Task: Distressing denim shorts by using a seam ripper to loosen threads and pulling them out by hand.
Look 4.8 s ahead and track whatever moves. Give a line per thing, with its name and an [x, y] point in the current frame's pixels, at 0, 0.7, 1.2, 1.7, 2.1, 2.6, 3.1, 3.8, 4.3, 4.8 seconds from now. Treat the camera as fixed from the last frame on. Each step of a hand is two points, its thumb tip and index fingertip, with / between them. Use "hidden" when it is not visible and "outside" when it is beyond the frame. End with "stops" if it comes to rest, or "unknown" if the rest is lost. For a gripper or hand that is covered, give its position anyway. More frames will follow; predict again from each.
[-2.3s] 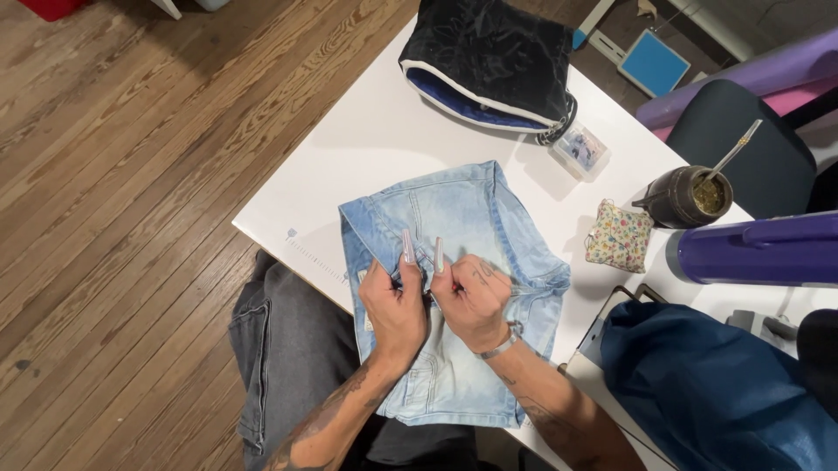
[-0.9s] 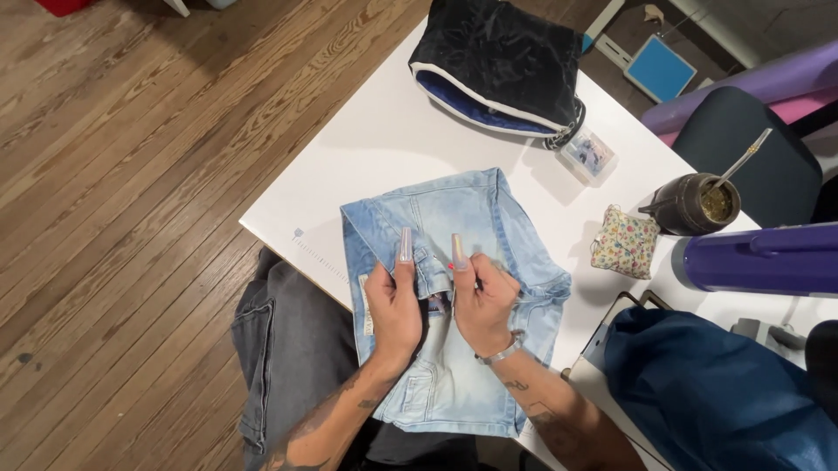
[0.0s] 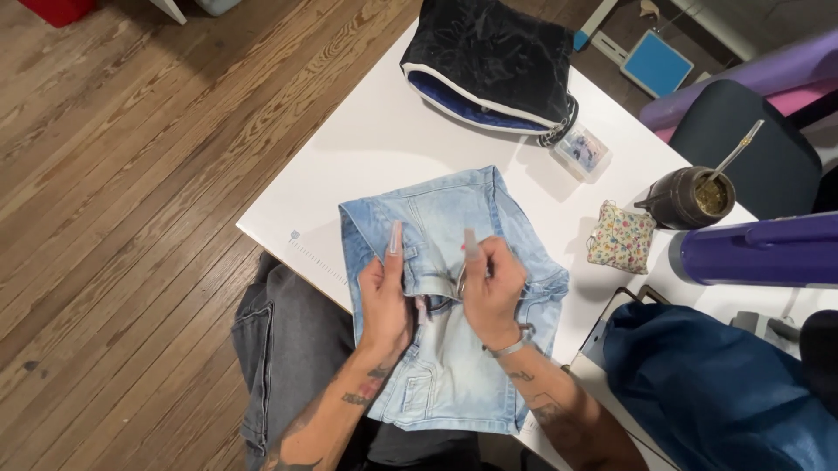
red seam ripper: [463, 247] [478, 224] [476, 228] [480, 221] [467, 260] [453, 261] [451, 264] [446, 247] [459, 224] [454, 225]
left hand: [396, 244]/[414, 271] [381, 253]/[358, 264] [418, 263]/[378, 268] [402, 249]/[385, 262] [404, 240]/[415, 257] [411, 239]/[416, 279] [411, 241]/[415, 287] [406, 239]/[415, 285] [403, 252]/[381, 252] [419, 266]/[382, 271]
right hand: [473, 240]/[473, 268] [491, 219]/[483, 250] [489, 224]/[483, 254] [494, 219]/[484, 242] [476, 252]/[470, 289] [466, 249]/[476, 295] [466, 249]/[473, 295] [452, 228]/[452, 271] [468, 219]/[461, 236] [467, 222]/[458, 244]

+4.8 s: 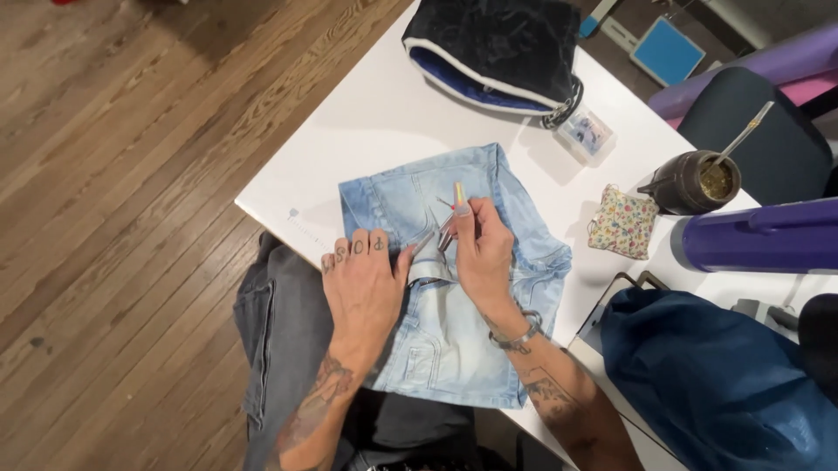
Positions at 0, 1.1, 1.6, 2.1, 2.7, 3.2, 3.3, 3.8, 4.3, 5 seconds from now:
red seam ripper: [453, 207] [454, 210] [430, 219] [421, 220] [421, 221] [423, 221] [423, 220] [423, 221] [423, 223] hidden
left hand: [417, 248]/[380, 252] [399, 255]/[395, 243] [387, 265]/[376, 261] [386, 270]/[357, 257] [385, 271]/[370, 254] [384, 271]/[395, 260] [380, 273]/[398, 252] [394, 263]/[363, 244] [393, 246]/[375, 259] [392, 258]/[360, 259]
right hand: [466, 204]/[457, 226] [469, 207]/[458, 230] [426, 220]/[438, 226] [418, 221]/[436, 227] [419, 219]/[436, 226] [421, 218]/[437, 225] [420, 221]/[437, 225] [416, 221]/[433, 229] stops

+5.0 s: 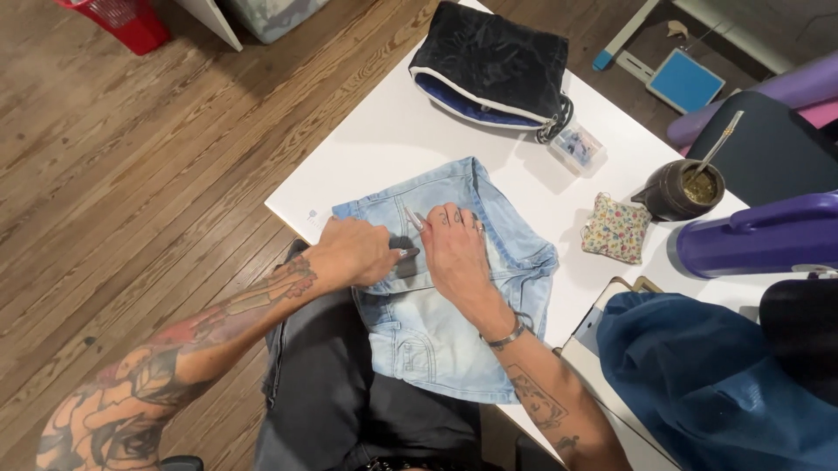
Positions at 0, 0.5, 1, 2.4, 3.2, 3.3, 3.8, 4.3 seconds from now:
light blue denim shorts: [441, 281] [452, 270] [449, 268] stops
left hand: [398, 257]/[370, 258] [409, 231]/[398, 247] [404, 215]/[404, 240] [380, 216]/[383, 243] [395, 213]/[386, 233] [393, 217]/[386, 233] [393, 209]/[384, 229] [395, 216]/[385, 233]
right hand: [420, 224]/[434, 233] [441, 207]/[451, 218] [479, 201]/[468, 219] [425, 216]/[433, 241] [405, 232]/[417, 249] [403, 232]/[415, 250] [405, 231]/[416, 248] [402, 238]/[414, 253]

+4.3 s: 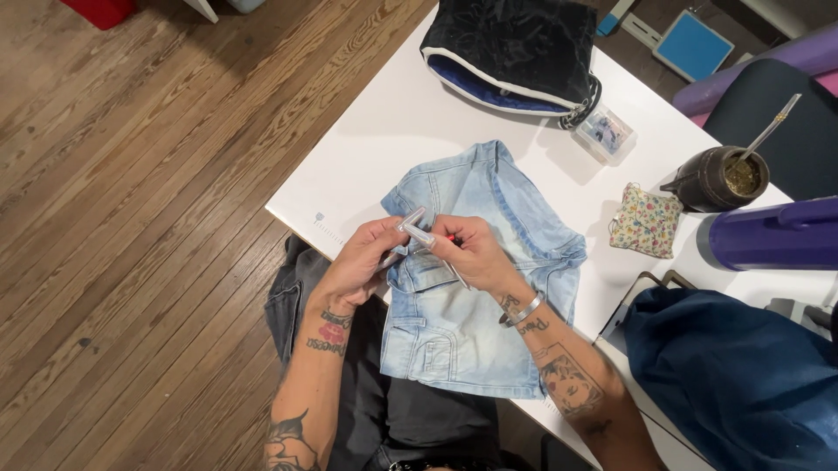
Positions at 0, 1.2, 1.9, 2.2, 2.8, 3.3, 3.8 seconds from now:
right hand: [421, 238]/[434, 254] [423, 233]/[436, 253] [420, 230]/[432, 249] [416, 237]/[431, 254] [420, 227]/[435, 248] [415, 235]/[428, 253] [432, 222]/[442, 245]

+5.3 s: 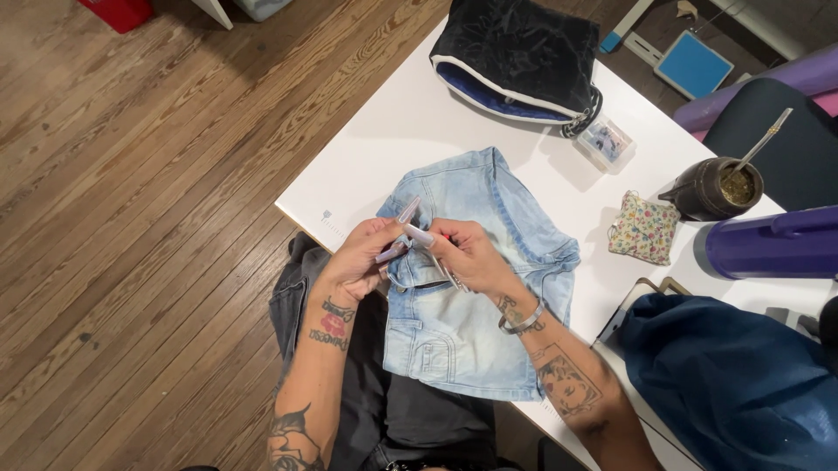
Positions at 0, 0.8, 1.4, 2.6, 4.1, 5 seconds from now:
red seam ripper: [443, 239] [452, 234] [458, 230] [454, 231] [441, 241] [435, 240]
right hand: [422, 234]/[436, 258] [441, 223]/[447, 240] [434, 223]/[444, 244] [431, 227]/[437, 245] [420, 232]/[429, 259] [413, 234]/[425, 257]

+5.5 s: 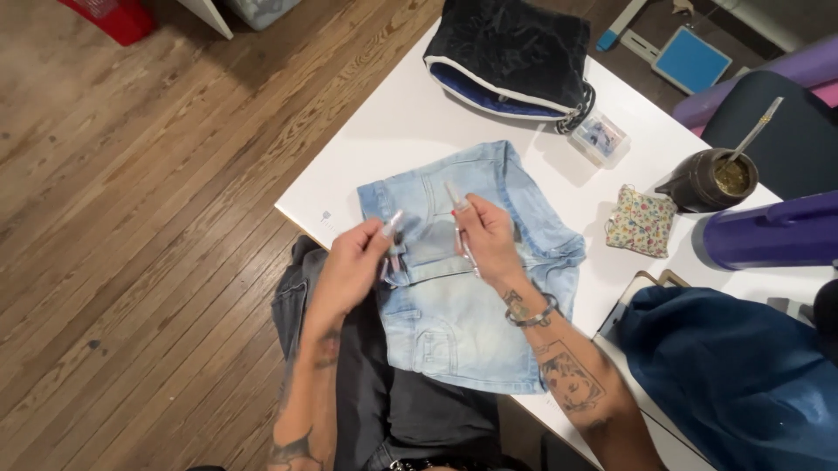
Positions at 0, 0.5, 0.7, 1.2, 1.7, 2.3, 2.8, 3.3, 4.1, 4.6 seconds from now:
red seam ripper: [457, 211] [467, 194] [472, 193] [465, 244] [457, 300] [441, 279] [440, 278] [440, 272] [441, 272] [437, 279]
left hand: [389, 229]/[390, 254] [409, 265]/[390, 279] [412, 279]/[394, 286] [401, 257]/[408, 273] [412, 290]/[413, 285] [412, 293]/[415, 274] [410, 290]/[414, 276] [413, 291]/[414, 276] [413, 288]/[421, 275] [409, 295]/[414, 272]
right hand: [460, 200]/[463, 228] [473, 187]/[467, 203] [478, 185]/[471, 203] [489, 226]/[483, 222] [465, 303]/[462, 303] [449, 272]/[440, 311] [450, 272]/[438, 310] [456, 263]/[436, 292] [453, 262]/[437, 284] [446, 271]/[435, 306]

